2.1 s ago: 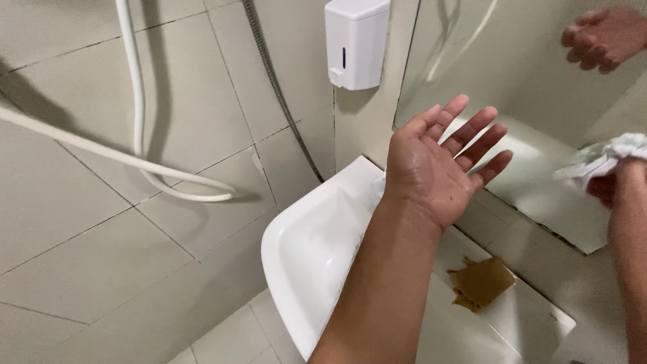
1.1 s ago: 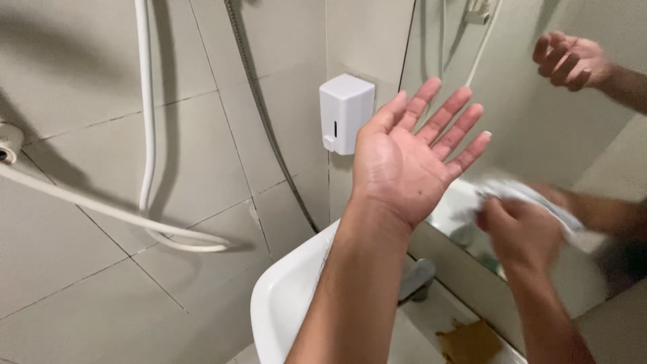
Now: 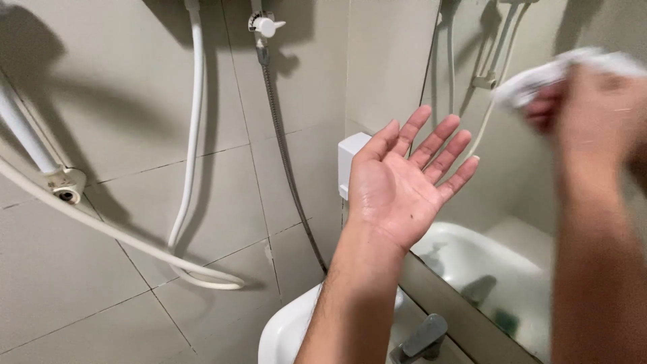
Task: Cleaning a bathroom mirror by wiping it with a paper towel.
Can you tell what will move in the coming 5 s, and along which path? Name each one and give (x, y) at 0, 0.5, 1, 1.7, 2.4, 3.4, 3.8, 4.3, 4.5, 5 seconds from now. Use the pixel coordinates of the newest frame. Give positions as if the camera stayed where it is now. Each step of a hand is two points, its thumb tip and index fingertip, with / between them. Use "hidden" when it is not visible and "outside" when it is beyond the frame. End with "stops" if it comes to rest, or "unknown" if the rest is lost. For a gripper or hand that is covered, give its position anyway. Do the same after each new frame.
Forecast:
white paper towel: (566, 73) (534, 222) (527, 80) (446, 206) (545, 158) (512, 237) (606, 73) (499, 130) outside (443, 121)
left hand: (396, 125)/(428, 108) (391, 134)/(421, 119) (387, 139)/(416, 124) (350, 159)/(377, 144) (357, 175)/(387, 160) (348, 198)/(374, 178) (355, 126)/(393, 108) (323, 92)/(383, 71) (309, 81)/(375, 62) (297, 81)/(363, 64)
right hand: (572, 75)/(549, 95) (564, 193)/(547, 192) (513, 74)/(496, 97) (416, 208)/(425, 217) (554, 159)/(536, 165) (499, 239)/(495, 250) (581, 96)/(558, 112) (486, 130)/(474, 138) outside/(484, 16) (427, 127)/(431, 141)

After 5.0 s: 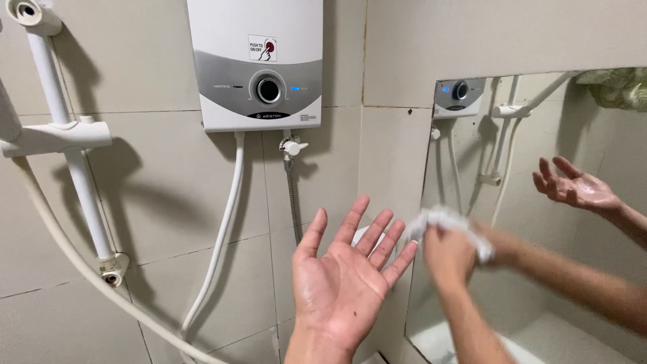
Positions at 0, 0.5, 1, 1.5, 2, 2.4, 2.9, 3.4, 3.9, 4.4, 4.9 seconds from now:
white paper towel: (445, 222) (478, 180) (477, 101) (484, 283) (582, 181) (576, 139) (544, 337) outside outside outside outside
left hand: (321, 212)/(367, 199) (318, 217)/(368, 205) (326, 199)/(378, 183) (340, 229)/(388, 213) (344, 230)/(392, 215) (360, 218)/(407, 202) (372, 227)/(418, 214) (372, 214)/(420, 198) (368, 224)/(414, 209) (378, 244)/(422, 230) (368, 238)/(410, 223)
right hand: (431, 227)/(436, 239) (465, 186)/(455, 196) (454, 107)/(454, 119) (469, 297)/(462, 299) (585, 188)/(571, 191) (552, 143)/(542, 149) (536, 313)/(536, 316) outside outside outside outside

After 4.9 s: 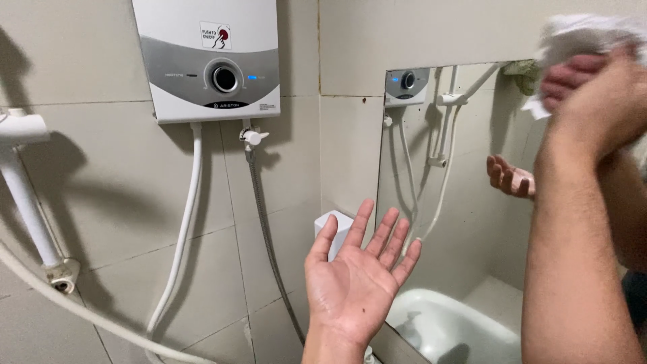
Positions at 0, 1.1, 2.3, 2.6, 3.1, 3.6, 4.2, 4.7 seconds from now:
white paper towel: (586, 42) (474, 126) (392, 222) (392, 242) (468, 286) (524, 78) (449, 191) (535, 249)
left hand: (333, 219)/(372, 203) (330, 185)/(371, 169) (260, 229)/(301, 210) (269, 241)/(308, 221) (290, 268)/(325, 246) (295, 245)/(330, 224) (303, 245)/(337, 227) (306, 234)/(341, 215)
right hand: (627, 64)/(586, 61) (472, 128)/(457, 133) (369, 233)/(378, 235) (373, 253)/(381, 256) (449, 296)/(446, 300) (548, 126)/(536, 136) (441, 193)/(435, 200) (555, 261)/(540, 255)

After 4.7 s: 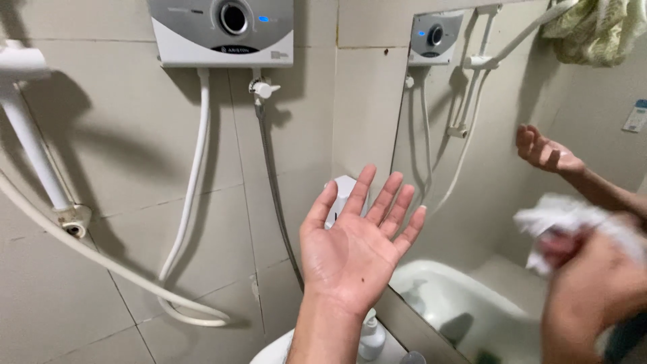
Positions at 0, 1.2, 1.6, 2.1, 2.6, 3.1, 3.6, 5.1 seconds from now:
white paper towel: (571, 220) (432, 215) (530, 202) (597, 96) (615, 148) outside (447, 12) (498, 305)
left hand: (334, 185)/(373, 168) (334, 171)/(370, 155) (338, 173)/(375, 157) (362, 142)/(404, 125) (369, 114)/(415, 97) (364, 70)/(413, 53) (330, 71)/(379, 56) (290, 255)/(334, 222)
right hand: (592, 233)/(575, 226) (425, 213)/(425, 219) (551, 207)/(534, 203) (637, 104)/(595, 102) outside/(643, 156) outside (447, 3)/(441, 24) (485, 311)/(483, 310)

